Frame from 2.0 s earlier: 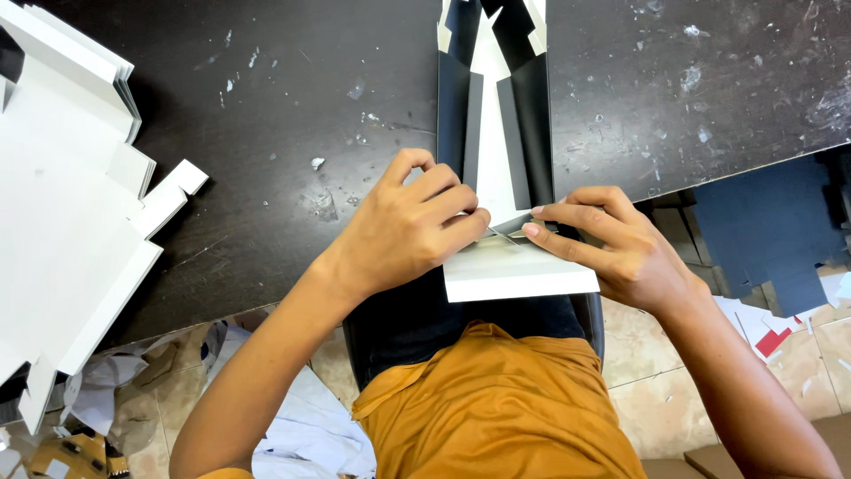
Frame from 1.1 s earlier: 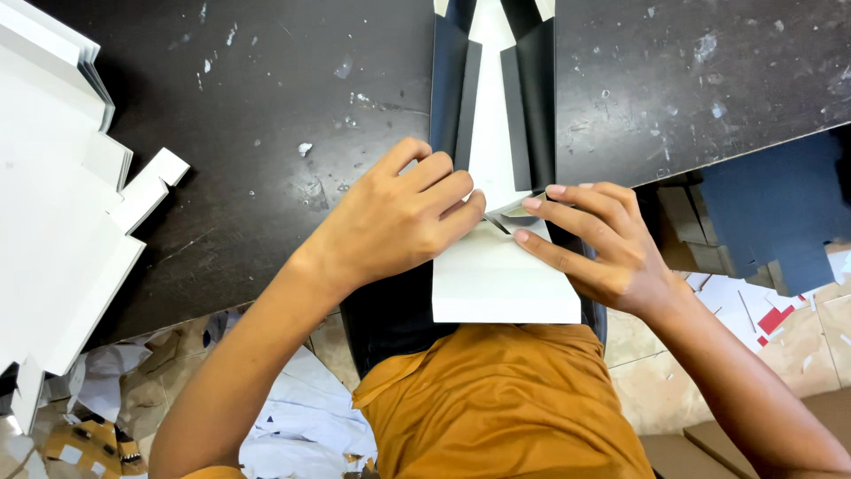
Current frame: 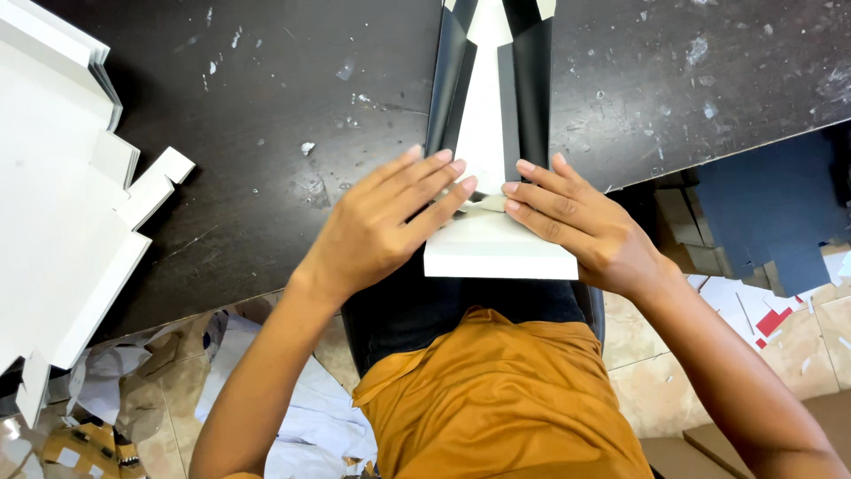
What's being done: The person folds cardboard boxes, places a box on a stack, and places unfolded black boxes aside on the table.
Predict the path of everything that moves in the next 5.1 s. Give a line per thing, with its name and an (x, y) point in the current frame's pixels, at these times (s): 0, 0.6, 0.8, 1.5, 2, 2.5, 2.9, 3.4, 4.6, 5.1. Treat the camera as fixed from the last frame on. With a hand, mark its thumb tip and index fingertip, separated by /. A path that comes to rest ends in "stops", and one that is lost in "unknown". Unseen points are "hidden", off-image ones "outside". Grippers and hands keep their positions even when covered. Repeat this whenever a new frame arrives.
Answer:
black and white cardboard box: (489, 110) (498, 123) (494, 125) (504, 121) (531, 121) (479, 136) (479, 129) (479, 122) (494, 117) (489, 112)
left hand: (447, 198)/(471, 182) (441, 225)/(472, 212) (450, 229)/(470, 220) (475, 270)/(410, 195) (474, 247)/(386, 173) (443, 247)/(467, 234) (485, 231)/(497, 228) (501, 209)/(495, 230) (508, 194)/(501, 217) (491, 183)/(505, 197)
right hand: (529, 244)/(511, 204) (534, 269)/(519, 237) (534, 267)/(511, 242) (520, 255)/(504, 232) (487, 244)/(463, 226) (559, 265)/(525, 244) (563, 262)/(541, 231) (578, 237)/(556, 202) (581, 229)/(563, 214) (553, 213)/(528, 194)

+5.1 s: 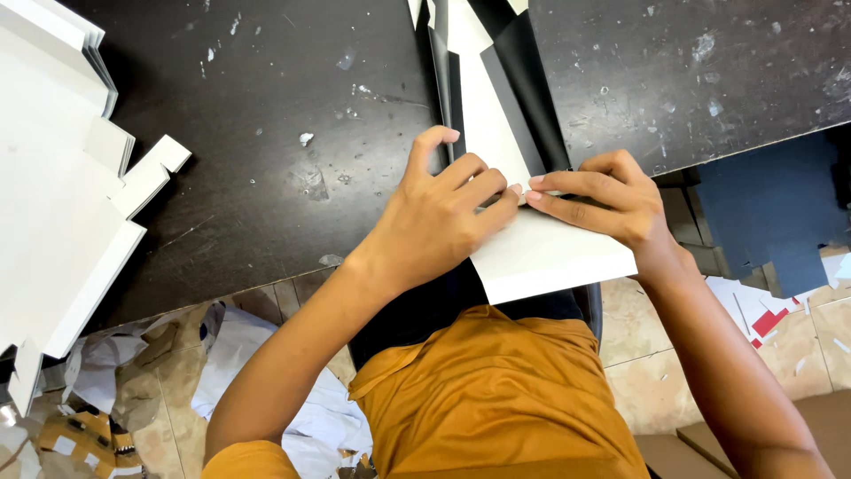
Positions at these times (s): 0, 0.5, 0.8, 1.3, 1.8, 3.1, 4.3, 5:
black and white cardboard box: (492, 106) (490, 100) (491, 96) (489, 97) (483, 94) (491, 78) (505, 67) (521, 61)
left hand: (492, 179)/(505, 193) (472, 194)/(503, 199) (477, 190)/(503, 202) (482, 189)/(479, 207) (469, 186)/(480, 195) (467, 166)/(394, 94) (460, 155)/(388, 111) (559, 167)/(443, 113)
right hand: (554, 210)/(529, 191) (562, 206)/(551, 182) (570, 198)/(566, 180) (571, 191)/(565, 185) (565, 185)/(562, 182) (554, 146)/(562, 112) (545, 121)/(563, 114) (546, 124)/(568, 100)

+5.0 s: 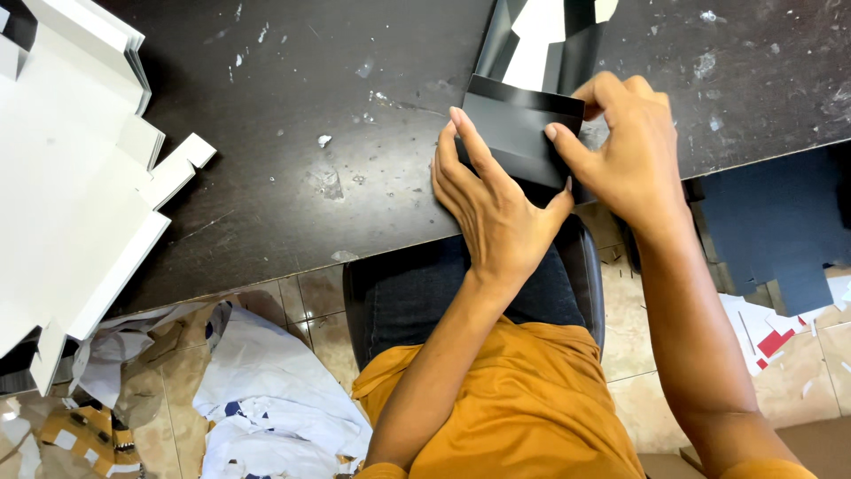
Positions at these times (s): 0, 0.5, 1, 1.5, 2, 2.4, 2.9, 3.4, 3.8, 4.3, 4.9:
black and white cardboard box: (532, 73) (533, 67) (537, 68) (536, 80) (524, 81) (512, 90) (503, 111) (494, 109) (488, 106) (508, 105) (545, 118)
left hand: (565, 174)/(457, 119) (565, 186)/(454, 127) (573, 202)/(467, 122) (490, 192)/(479, 160) (486, 196)/(470, 169) (491, 215)/(469, 182) (479, 240)/(457, 211) (494, 235)/(486, 194) (482, 204)/(506, 179) (465, 217)/(492, 188) (486, 260)/(482, 201)
right hand: (554, 133)/(575, 111) (522, 114)/(531, 107) (521, 134)/(524, 140) (518, 172)/(551, 156) (533, 212)/(562, 173) (528, 223)/(564, 185) (514, 250)/(548, 200) (530, 229)/(554, 197) (532, 220)/(546, 204) (538, 217)/(528, 212) (496, 269)/(507, 242)

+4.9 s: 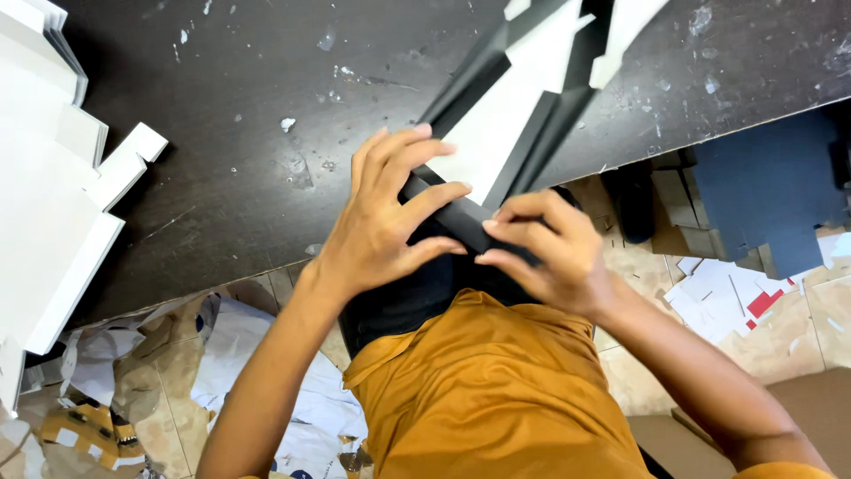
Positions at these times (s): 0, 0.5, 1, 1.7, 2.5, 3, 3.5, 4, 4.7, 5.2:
black and white cardboard box: (529, 88) (545, 140) (555, 141) (555, 133) stops
left hand: (472, 247)/(464, 184) (416, 175)/(392, 104) (416, 164)/(420, 113) (411, 154)/(423, 115) (412, 151)/(421, 108) (414, 152)/(422, 108) (413, 154)/(422, 114) stops
right hand: (483, 256)/(493, 227) (469, 271)/(449, 247) (470, 194)/(435, 184) (487, 191)/(450, 188) (455, 182)/(462, 183) (441, 175)/(456, 181) (438, 174)/(456, 179) (442, 174)/(463, 180) (462, 173)/(475, 184) (437, 182)/(459, 180)

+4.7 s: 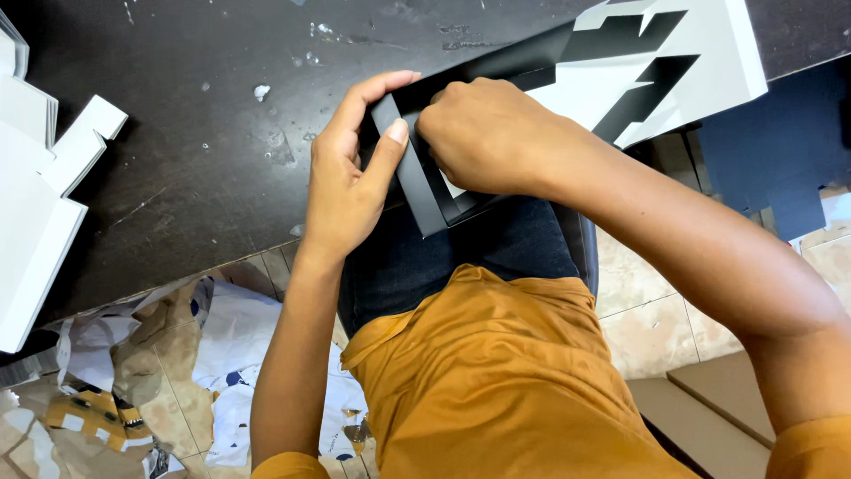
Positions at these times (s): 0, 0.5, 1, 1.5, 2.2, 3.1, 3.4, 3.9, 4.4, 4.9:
black and white cardboard box: (561, 96) (564, 95) (564, 92) (548, 105) (569, 113) (516, 75) (452, 96) (451, 90) (458, 85) (457, 84)
left hand: (399, 124)/(412, 80) (401, 124)/(411, 80) (403, 124)/(412, 78) (400, 126)/(405, 79) (404, 111)/(400, 69) (444, 198)/(445, 222) (447, 264)/(442, 238) (462, 226)/(467, 229) (451, 213)/(464, 201) (447, 214)/(461, 205)
right hand: (456, 146)/(470, 157) (429, 156)/(453, 153) (428, 155)/(449, 156) (449, 222)/(451, 192) (464, 154)/(439, 127) (494, 218)/(468, 202) (528, 199)/(522, 218) (507, 208)/(517, 232) (527, 221)/(501, 202) (523, 211)/(499, 205)

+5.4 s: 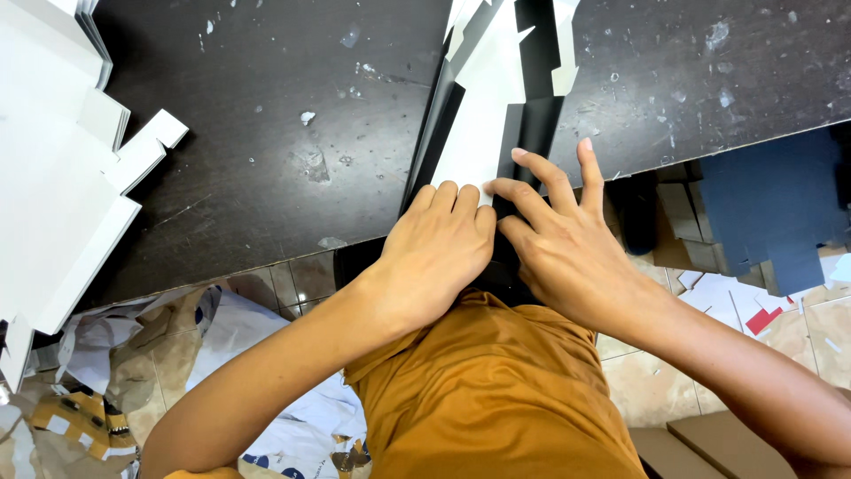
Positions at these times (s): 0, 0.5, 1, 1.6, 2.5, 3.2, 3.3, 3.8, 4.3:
black and white cardboard box: (485, 117) (516, 126) (531, 126) (538, 127) (533, 123) (534, 130) (533, 129) (527, 123) (539, 140)
left hand: (460, 231)/(473, 224) (453, 229)/(465, 243) (446, 236)/(455, 256) (440, 228)/(448, 248) (434, 232)/(448, 247) (432, 229)/(448, 246) (434, 233)/(449, 247) (426, 235)/(450, 249) (431, 234)/(443, 250)
right hand: (542, 243)/(522, 241) (518, 226)/(513, 223) (490, 208)/(494, 215) (495, 198)/(498, 211) (518, 195)/(513, 194) (568, 205)/(558, 128) (565, 203)/(559, 131) (569, 191)/(559, 140) (529, 234)/(511, 216)

